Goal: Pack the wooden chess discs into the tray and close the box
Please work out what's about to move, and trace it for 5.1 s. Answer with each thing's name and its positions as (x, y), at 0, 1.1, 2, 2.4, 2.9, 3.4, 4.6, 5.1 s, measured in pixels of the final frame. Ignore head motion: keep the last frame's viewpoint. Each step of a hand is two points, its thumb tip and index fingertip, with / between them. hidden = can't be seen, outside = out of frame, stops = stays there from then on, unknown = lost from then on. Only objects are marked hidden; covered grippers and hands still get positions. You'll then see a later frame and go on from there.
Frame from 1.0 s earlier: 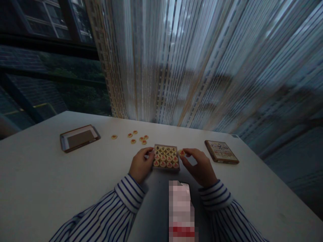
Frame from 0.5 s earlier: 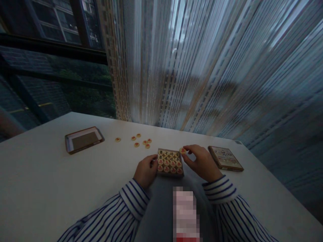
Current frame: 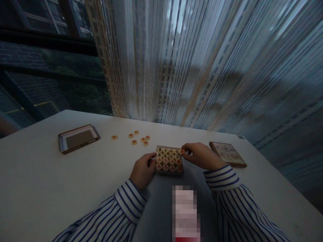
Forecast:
right hand: (182, 154)/(181, 152) (180, 156)/(179, 156) (180, 155)/(174, 154) (180, 156)/(175, 154) (180, 155)/(176, 153) (182, 153)/(180, 150) stops

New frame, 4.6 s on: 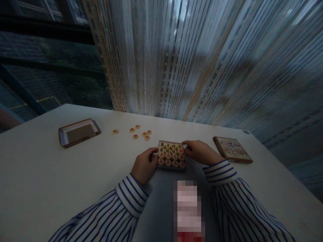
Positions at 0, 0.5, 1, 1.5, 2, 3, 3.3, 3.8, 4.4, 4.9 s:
round wooden chess disc: (135, 136) (135, 136) (135, 136) (135, 136) (135, 136) (136, 137) (136, 137) (136, 137) (142, 131) (149, 125)
left hand: (158, 155)/(160, 150) (157, 155)/(159, 150) (157, 154)/(158, 151) (153, 150)/(152, 151) (152, 151)/(150, 150) (138, 131)/(139, 128) (136, 136)/(136, 133) (137, 138)/(138, 139) (143, 132)/(143, 132) (152, 127)/(153, 123)
right hand: (186, 149)/(182, 147) (186, 149)/(182, 146) (185, 148)/(182, 145) (185, 147)/(180, 141) (182, 146)/(177, 144) (164, 131)/(160, 127) (165, 133)/(161, 130) (166, 134)/(162, 131) (166, 135)/(162, 131) (165, 131)/(161, 129)

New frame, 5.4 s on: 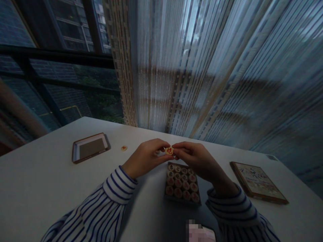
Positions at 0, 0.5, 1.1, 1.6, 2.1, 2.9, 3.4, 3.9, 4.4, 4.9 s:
round wooden chess disc: (169, 151) (174, 150) (174, 150) (177, 152) (180, 156) (186, 165) (187, 167) (187, 171) (185, 174) hidden
left hand: (173, 157)/(171, 149) (174, 152)/(175, 147) (173, 147)/(174, 147) (176, 149)/(177, 150) (175, 149)/(174, 151) (170, 163)/(172, 158) (169, 165)/(173, 161) stops
right hand: (173, 151)/(169, 151) (176, 150)/(173, 149) (176, 155)/(169, 148) (176, 156)/(175, 151) (182, 160)/(178, 152) (187, 167)/(187, 166) (188, 168)/(185, 166) (189, 171)/(186, 172) (189, 174)/(186, 175) (188, 174)/(186, 175)

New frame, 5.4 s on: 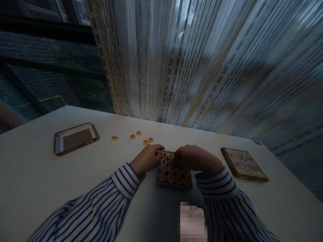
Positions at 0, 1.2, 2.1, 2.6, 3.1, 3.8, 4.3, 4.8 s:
round wooden chess disc: (150, 140) (150, 140) (150, 140) (150, 140) (150, 140) (150, 140) (151, 136) (157, 133)
left hand: (162, 153)/(166, 150) (162, 153)/(165, 151) (162, 153)/(165, 150) (161, 153)/(164, 150) (157, 147)/(159, 145) (153, 143)/(150, 134) (152, 139)/(152, 134) (158, 135)/(158, 127)
right hand: (179, 161)/(178, 162) (182, 160)/(177, 162) (187, 150)/(185, 150) (188, 154)/(186, 155) (183, 144)/(185, 148) (180, 145)/(181, 149) stops

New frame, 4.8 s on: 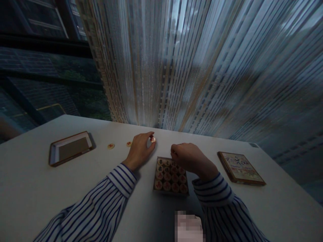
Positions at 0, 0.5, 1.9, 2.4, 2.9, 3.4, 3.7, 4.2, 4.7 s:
round wooden chess disc: (153, 140) (163, 141) (162, 151) (159, 156) (166, 157) (167, 163) (168, 164) (167, 167) (168, 168)
left hand: (154, 142)/(154, 134) (163, 145)/(163, 136) (160, 154)/(161, 147) (155, 158)/(156, 152) (151, 163)/(155, 160) (152, 165)/(156, 162) stops
right hand: (173, 152)/(175, 155) (169, 141)/(166, 141) (163, 155)/(160, 150) (160, 159)/(157, 153) (167, 159)/(167, 157) (170, 163)/(168, 163) (170, 166)/(168, 166) stops

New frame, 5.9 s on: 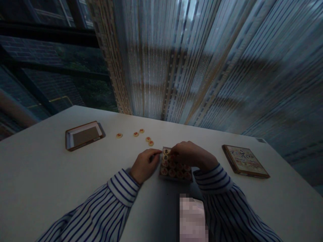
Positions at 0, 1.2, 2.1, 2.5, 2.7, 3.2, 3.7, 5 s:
round wooden chess disc: (151, 143) (151, 143) (151, 143) (151, 143) (151, 143) (151, 143) (150, 144) (153, 151)
left hand: (158, 155)/(162, 153) (158, 155)/(162, 153) (154, 151)/(155, 150) (143, 151)/(143, 145) (143, 152)/(142, 146) (138, 152)/(142, 144) (139, 151)/(142, 145) (151, 149)/(153, 148)
right hand: (179, 155)/(175, 157) (179, 156)/(174, 157) (176, 132)/(177, 132) (170, 139)/(171, 141) (165, 143)/(165, 143) (152, 146)/(155, 142) (150, 145)/(154, 144) (153, 155)/(153, 150)

